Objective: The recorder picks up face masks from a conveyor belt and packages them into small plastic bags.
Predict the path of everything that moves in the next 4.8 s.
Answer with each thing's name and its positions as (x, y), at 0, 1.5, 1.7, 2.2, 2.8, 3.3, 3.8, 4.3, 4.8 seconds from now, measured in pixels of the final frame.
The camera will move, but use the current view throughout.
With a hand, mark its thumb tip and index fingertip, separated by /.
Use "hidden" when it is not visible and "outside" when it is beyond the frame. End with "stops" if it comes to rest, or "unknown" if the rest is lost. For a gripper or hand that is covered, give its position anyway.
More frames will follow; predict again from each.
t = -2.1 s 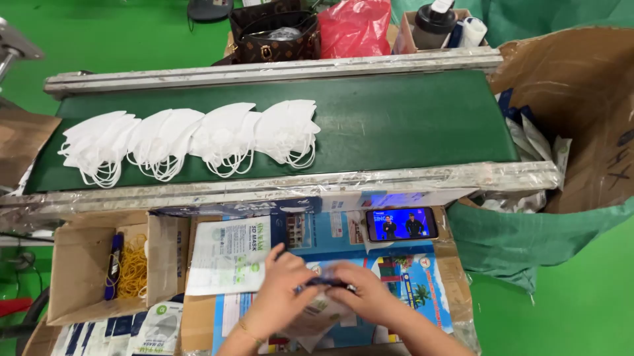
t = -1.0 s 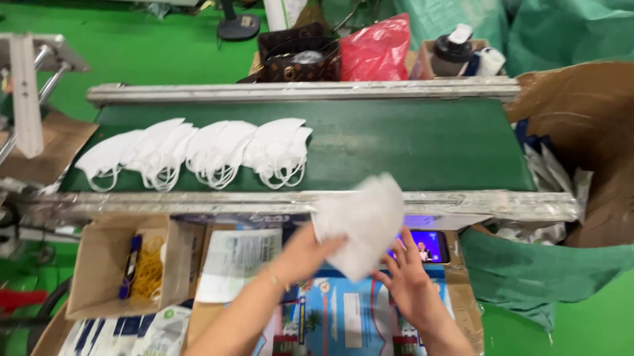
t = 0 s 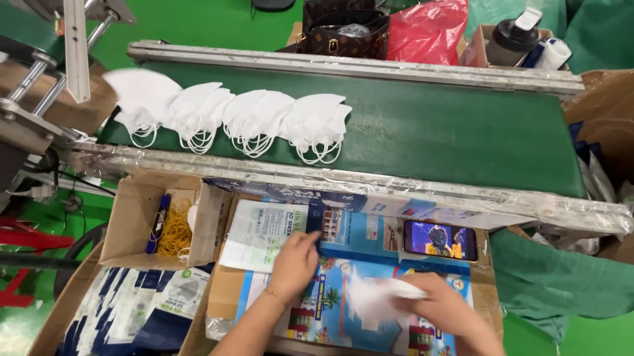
white and navy mask pouch: (267, 237) (337, 300) (340, 300) (349, 305) (351, 316) (425, 208) (569, 141) hidden hidden
bunch of white face masks: (378, 297) (362, 268) (372, 266) hidden hidden hidden hidden hidden hidden
bunch of white face masks: (316, 125) (316, 125) (316, 125) (316, 125) (316, 125) (316, 125) (373, 165) (363, 264) (369, 273)
left hand: (314, 250)/(318, 234) (336, 253)/(330, 233) (326, 254)/(328, 253) (349, 285)/(345, 282) (351, 292)/(347, 285) (338, 193)/(331, 169) (350, 188)/(352, 175) (349, 294)/(354, 235) (357, 285)/(369, 245)
right hand: (400, 307)/(388, 291) (343, 289)/(345, 265) (358, 291)/(351, 277) (362, 292)/(354, 273) (358, 291)/(353, 285) (452, 244)/(439, 232) (423, 258)/(423, 229) (354, 288)/(378, 237) (357, 280)/(360, 258)

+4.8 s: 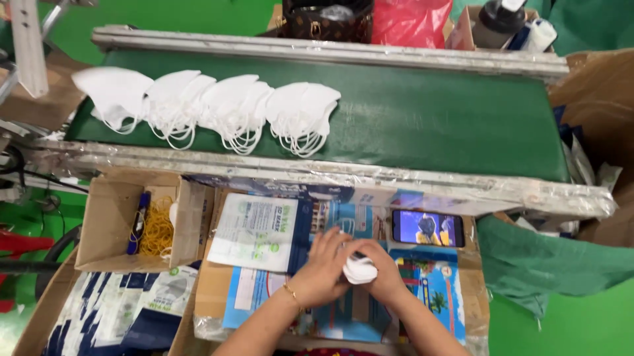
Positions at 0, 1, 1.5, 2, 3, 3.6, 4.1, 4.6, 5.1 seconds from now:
white and navy mask pouch: (260, 233) (253, 247) (283, 271) (328, 306) (362, 327) (372, 239) (570, 124) hidden hidden
bunch of white face masks: (300, 114) (300, 114) (300, 114) (300, 114) (300, 114) (300, 114) (325, 118) (356, 272) (362, 283)
left hand: (349, 281)/(360, 240) (307, 234)/(303, 234) unknown

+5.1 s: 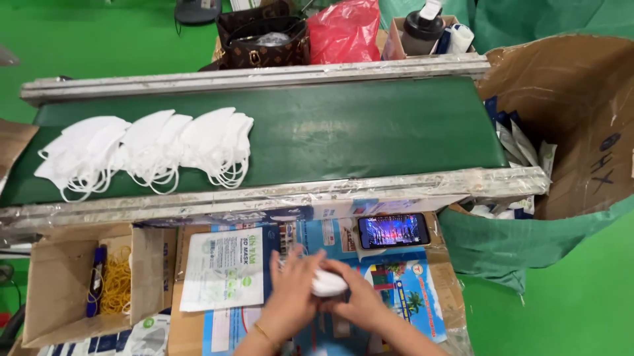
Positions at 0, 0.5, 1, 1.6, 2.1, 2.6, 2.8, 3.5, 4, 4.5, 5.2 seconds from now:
white and navy mask pouch: (228, 268) (220, 271) (229, 270) (250, 276) (293, 296) (304, 309) (304, 325) (315, 274) (378, 159) stops
white and navy mask pouch: hidden hidden hidden (216, 275) (216, 275) (216, 275) (216, 275) (216, 275) (216, 275) (216, 275) (229, 268)
bunch of white face masks: (328, 283) (398, 325) (329, 277) (300, 291) (318, 285) hidden hidden hidden hidden hidden hidden
bunch of white face masks: (216, 143) (216, 143) (216, 143) (216, 143) (216, 143) (216, 143) (216, 143) (216, 143) (254, 134) (307, 277) (359, 316)
left hand: (320, 294)/(318, 250) (270, 270)/(265, 250) (278, 265)/(274, 261) (298, 291)/(290, 285) (298, 276)/(291, 261) (298, 276)/(297, 273) (303, 287)/(299, 280) (302, 252)/(296, 242) (257, 153)/(252, 135) (307, 289)/(281, 236) (282, 276)/(282, 251)
right hand: (323, 305)/(328, 260) (353, 306)/(342, 292) (348, 294)/(331, 271) (307, 288)/(310, 276) (318, 309)/(311, 296) (320, 307)/(316, 300) (327, 297)/(323, 277) (377, 254)/(373, 246) (380, 252)/(367, 243) (332, 290)/(333, 258) (361, 293)/(359, 284)

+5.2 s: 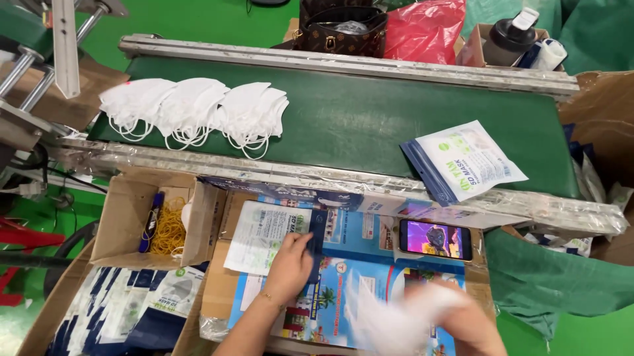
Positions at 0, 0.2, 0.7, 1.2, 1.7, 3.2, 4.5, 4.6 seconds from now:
white and navy mask pouch: (271, 239) (269, 238) (268, 242) (316, 251) (335, 291) (350, 292) hidden hidden
bunch of white face masks: (396, 314) (388, 301) (358, 274) (355, 270) (344, 276) hidden hidden hidden
bunch of white face masks: (252, 115) (252, 115) (252, 115) (252, 115) (252, 115) (252, 115) (368, 265) (368, 258)
left hand: (310, 258)/(315, 235) (310, 250)/(307, 235) (306, 239)/(298, 232) (330, 278)/(323, 270) (326, 261)/(321, 241) (329, 273)/(329, 259) (335, 276)/(333, 244) (334, 282)/(325, 231)
right hand: (387, 293)/(386, 283) (399, 281)/(400, 280) (373, 290)/(361, 264) (348, 268)/(354, 258) (339, 299)/(337, 283) (375, 281)/(378, 280) (357, 280)/(359, 254) (366, 278)/(372, 253)

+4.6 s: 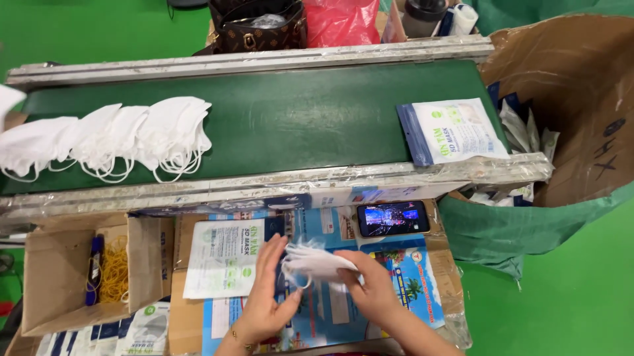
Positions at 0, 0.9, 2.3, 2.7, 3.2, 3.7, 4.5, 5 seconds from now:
white and navy mask pouch: (231, 258) (238, 256) (292, 318) (301, 301) (303, 335) (306, 309) (431, 128) (431, 128)
bunch of white face masks: (319, 265) (442, 309) (307, 290) hidden hidden hidden hidden hidden
bunch of white face masks: (174, 133) (174, 133) (174, 133) (174, 133) (174, 133) (174, 133) (303, 210) (313, 285)
left hand: (304, 290)/(286, 241) (280, 261)/(271, 241) (295, 267)/(293, 266) (284, 266)/(284, 265) (311, 296)/(309, 292) (303, 268)/(304, 264) (288, 217)/(294, 206) (303, 280)/(314, 248)
right hand: (340, 277)/(341, 250) (373, 282)/(363, 271) (327, 296)/(316, 269) (324, 320)/(313, 283) (325, 295)/(320, 292) (356, 269)/(357, 267) (368, 230)/(368, 198) (343, 285)/(339, 239)

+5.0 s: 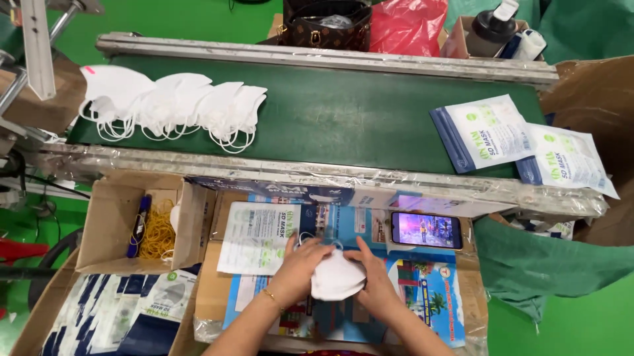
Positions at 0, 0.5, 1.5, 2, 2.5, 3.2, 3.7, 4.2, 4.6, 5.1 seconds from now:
white and navy mask pouch: (263, 238) (263, 238) (244, 235) (241, 236) (243, 237) (288, 228) (304, 239) (298, 249) (319, 248) (319, 296)
bunch of white face masks: (337, 275) (343, 268) (359, 316) (345, 277) (341, 278) (335, 254) (338, 263) (328, 325) (358, 264) (345, 271)
left hand: (315, 274)/(331, 244) (339, 280)/(342, 238) (271, 256)/(273, 232) (276, 244)/(270, 239) (282, 247)/(277, 240) (297, 256)/(295, 254) (312, 260)/(308, 252) (309, 254)/(302, 255) (331, 280)/(325, 280) (325, 262)/(321, 252)
right hand: (353, 285)/(357, 240) (352, 275)/(347, 255) (365, 305)/(352, 289) (345, 287)/(336, 270) (345, 292)/(333, 274) (332, 248)/(328, 252) (326, 256)/(319, 264) (341, 347)/(327, 317) (348, 265)/(359, 259) (341, 294)/(334, 272)

